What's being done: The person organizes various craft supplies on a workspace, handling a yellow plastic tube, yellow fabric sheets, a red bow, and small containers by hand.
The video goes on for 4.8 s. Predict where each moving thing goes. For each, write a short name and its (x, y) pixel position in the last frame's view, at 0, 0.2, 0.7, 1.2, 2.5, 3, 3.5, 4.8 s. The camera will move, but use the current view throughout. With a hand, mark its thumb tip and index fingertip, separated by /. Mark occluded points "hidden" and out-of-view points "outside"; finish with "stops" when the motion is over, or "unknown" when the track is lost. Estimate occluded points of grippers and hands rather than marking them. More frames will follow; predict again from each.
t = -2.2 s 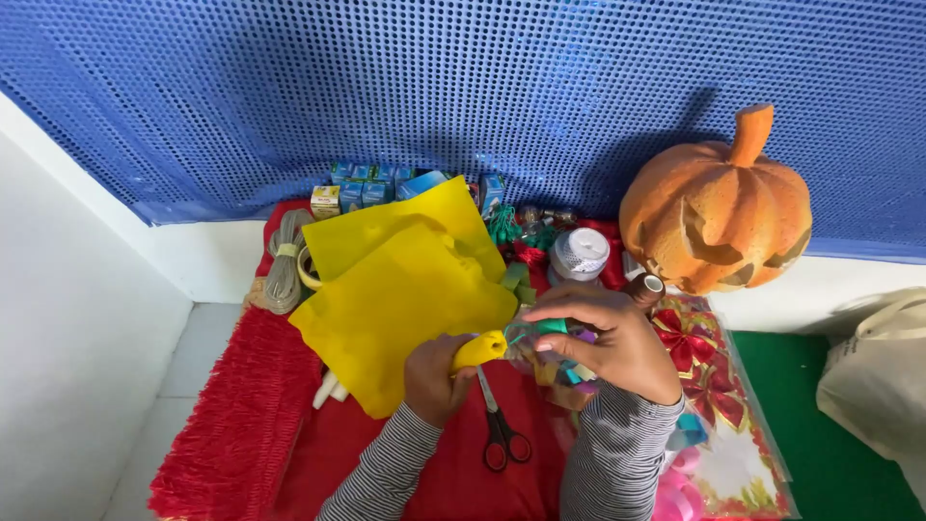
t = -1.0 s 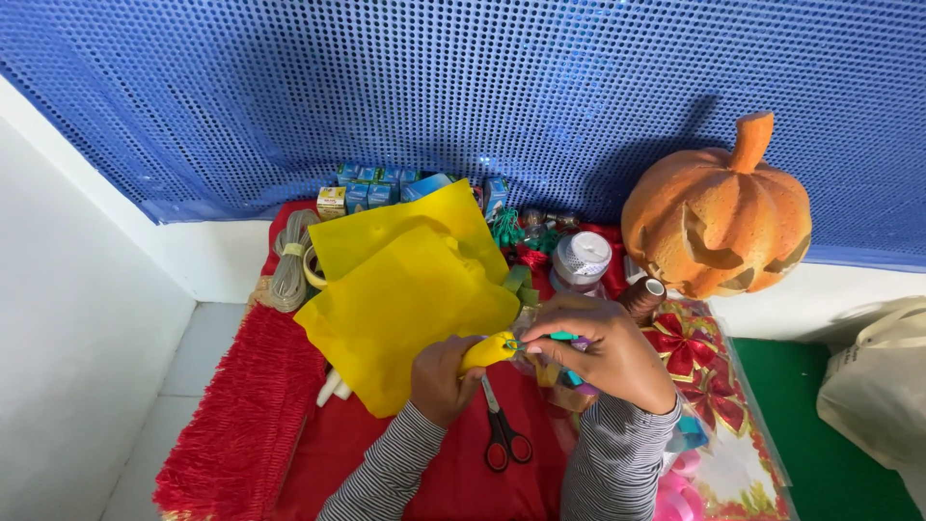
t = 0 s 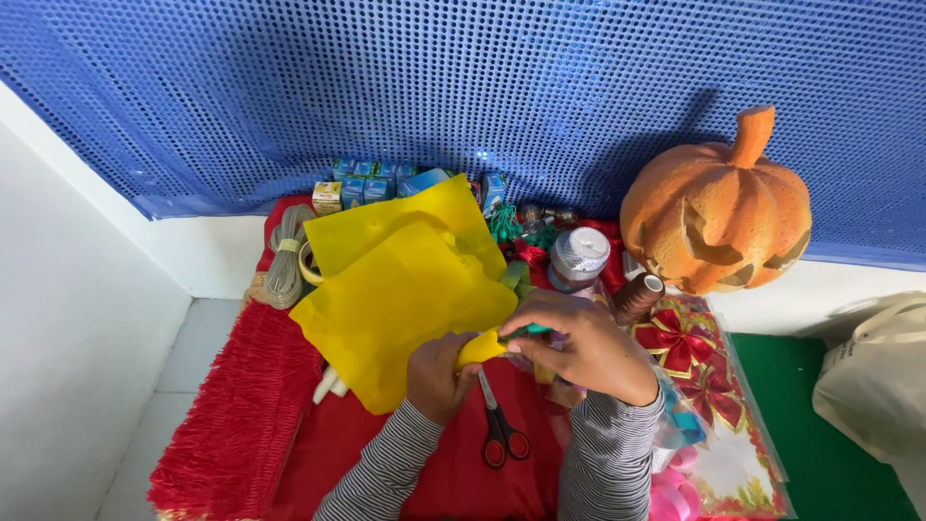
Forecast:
yellow tube: (473, 352) (474, 349) (478, 354) (479, 353) (477, 349) (458, 339) (463, 361) (452, 358)
green wired bulb socket: (537, 329) (534, 323) (513, 340) (512, 337) (509, 331) (477, 307) (486, 290) (459, 272)
left hand: (483, 363)/(475, 334) (480, 362)/(473, 333) (492, 365)/(480, 335) (495, 366)/(480, 335) (490, 364)/(472, 334) (446, 349)/(463, 332) (454, 327)/(489, 344) (437, 312)/(474, 331)
right hand: (513, 343)/(498, 332) (528, 348)/(508, 308) (523, 346)/(499, 329) (526, 337)/(502, 321) (515, 336)/(501, 318) (522, 341)/(495, 289) (511, 307)/(484, 279) (489, 270)/(508, 236)

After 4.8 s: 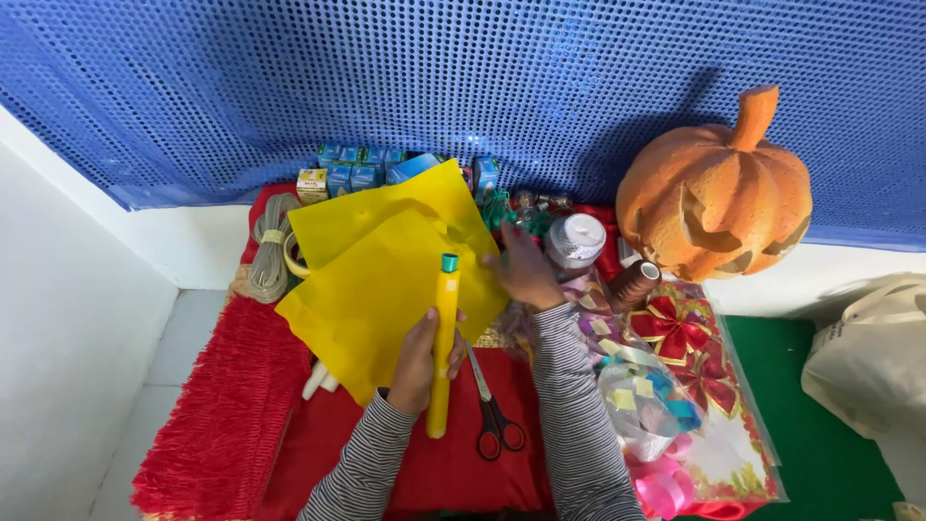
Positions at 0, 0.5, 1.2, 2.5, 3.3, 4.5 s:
green wired bulb socket: (449, 262) (463, 266) (467, 267) (454, 265) stops
yellow fabric sheet with straight edges: (391, 205) (376, 209) (368, 208) stops
right hand: (481, 258)/(500, 223) (451, 293)/(460, 235) (475, 273)/(481, 244) (495, 265)/(481, 247) (504, 254)/(505, 239) (502, 261)/(504, 246)

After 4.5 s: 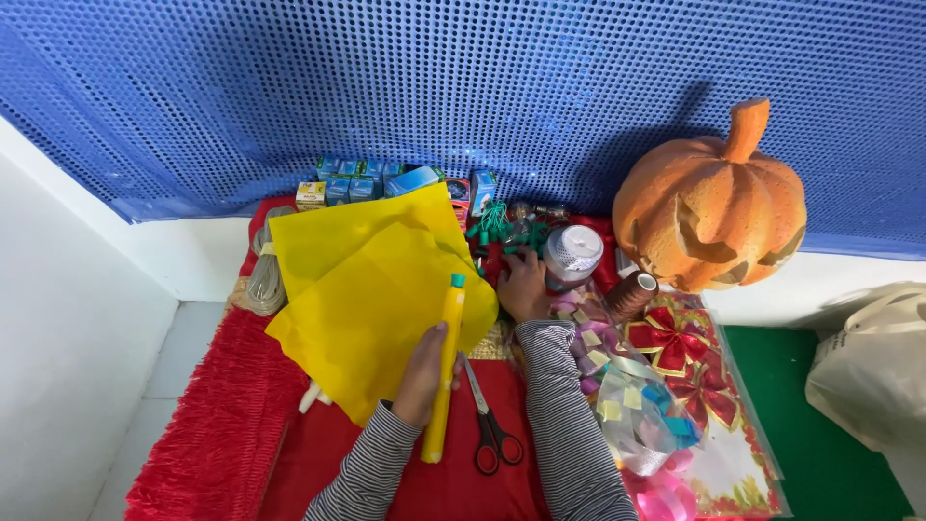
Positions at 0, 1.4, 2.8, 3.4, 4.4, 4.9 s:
right hand: (502, 272)/(504, 257) (515, 268)/(517, 253) (517, 267)/(515, 255) (518, 265)/(515, 268) (523, 266)/(520, 241) (504, 253)/(513, 240)

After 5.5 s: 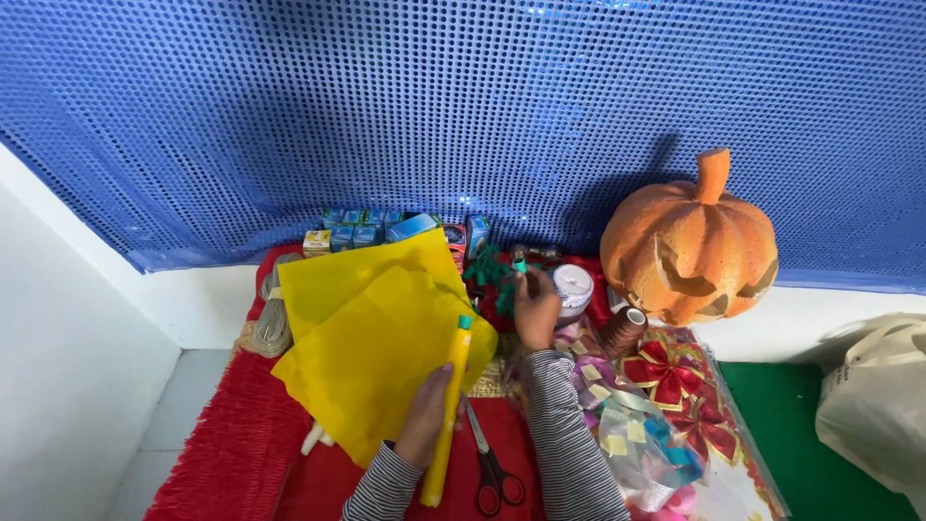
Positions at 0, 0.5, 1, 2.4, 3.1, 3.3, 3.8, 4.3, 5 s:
bunch of green wired sockets: (509, 284) (573, 280) (530, 261) (532, 248) stops
right hand: (521, 274)/(524, 268) (602, 256)/(599, 256) (551, 237)/(552, 235) (508, 279)/(521, 273) (523, 279)/(529, 300) (526, 277)/(529, 297) (536, 274)/(524, 279) (511, 283)/(520, 297) (536, 208)/(533, 220)

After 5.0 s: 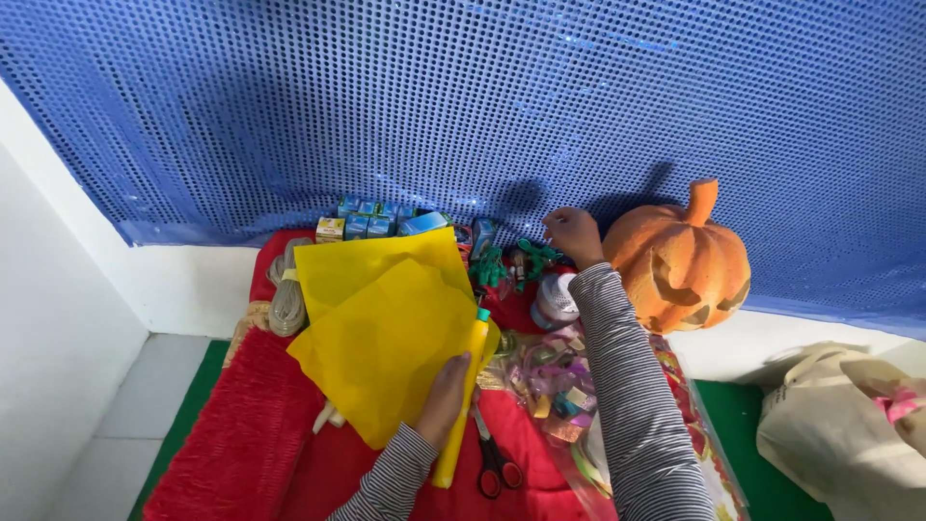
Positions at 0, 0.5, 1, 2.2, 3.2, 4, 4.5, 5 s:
yellow tube: (462, 401) (460, 403) (462, 405) (411, 370) (407, 379) (405, 379) (411, 378) (442, 347)
green wired bulb socket: (483, 314) (482, 316) (481, 318) (347, 313) (337, 333) (332, 334) (344, 323) (391, 269)
green wired bulb socket: hidden hidden hidden (548, 446) (507, 429) (507, 440) (509, 442) (520, 437)
left hand: (466, 354)/(482, 362) (464, 355)/(481, 367) (464, 357)/(480, 367) (374, 349)/(392, 340) (376, 361)/(385, 352) (374, 366)/(384, 353) (384, 361)/(395, 350) (498, 387)/(493, 395)
right hand: (546, 216)/(541, 227) (502, 284)/(513, 298) (510, 272)/(516, 269) (554, 448)/(538, 435) (505, 428)/(504, 417) (488, 428)/(494, 413) (485, 428)/(488, 417) (500, 420)/(499, 413)

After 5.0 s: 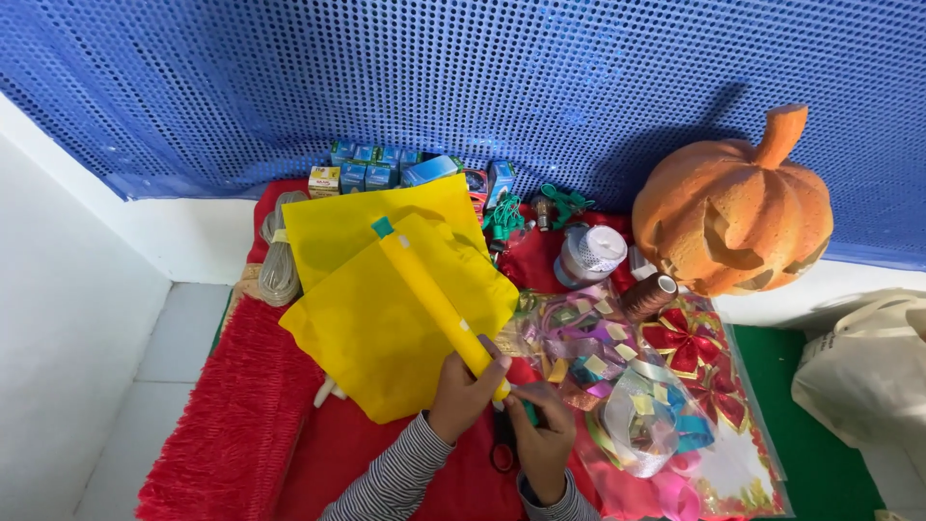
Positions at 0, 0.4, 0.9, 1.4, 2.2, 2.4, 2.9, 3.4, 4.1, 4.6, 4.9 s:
yellow tube: (444, 314) (406, 313) (416, 311) (422, 314) (422, 312) (422, 311) (428, 313) (449, 317) (452, 312) (452, 301) (470, 303)
green wired bulb socket: (382, 227) (324, 254) (341, 244) (351, 243) (354, 238) (357, 234) (364, 232) (401, 231) (407, 223) (412, 210) (449, 212)
green wired bulb socket: (530, 414) (514, 395) (505, 392) (503, 396) (494, 395) (492, 396) (494, 397) (497, 407) stops
left hand: (506, 358)/(500, 367) (477, 333)/(472, 352) (483, 339)/(482, 353) (485, 343)/(484, 346) (470, 338)/(479, 358) (472, 342)/(475, 356) (479, 347)/(481, 358) (485, 353)/(485, 368) (490, 352)/(491, 366) (494, 348)/(491, 363) (501, 357)/(485, 376)
right hand: (507, 395)/(507, 388) (497, 401)/(521, 375) (497, 400)/(505, 378) (496, 409)/(512, 391) (495, 409)/(502, 383) (492, 409)/(498, 385) (493, 410)/(499, 386) (498, 415)/(504, 399) (503, 409)/(504, 398) (497, 406)/(499, 395) (494, 415)/(489, 410)

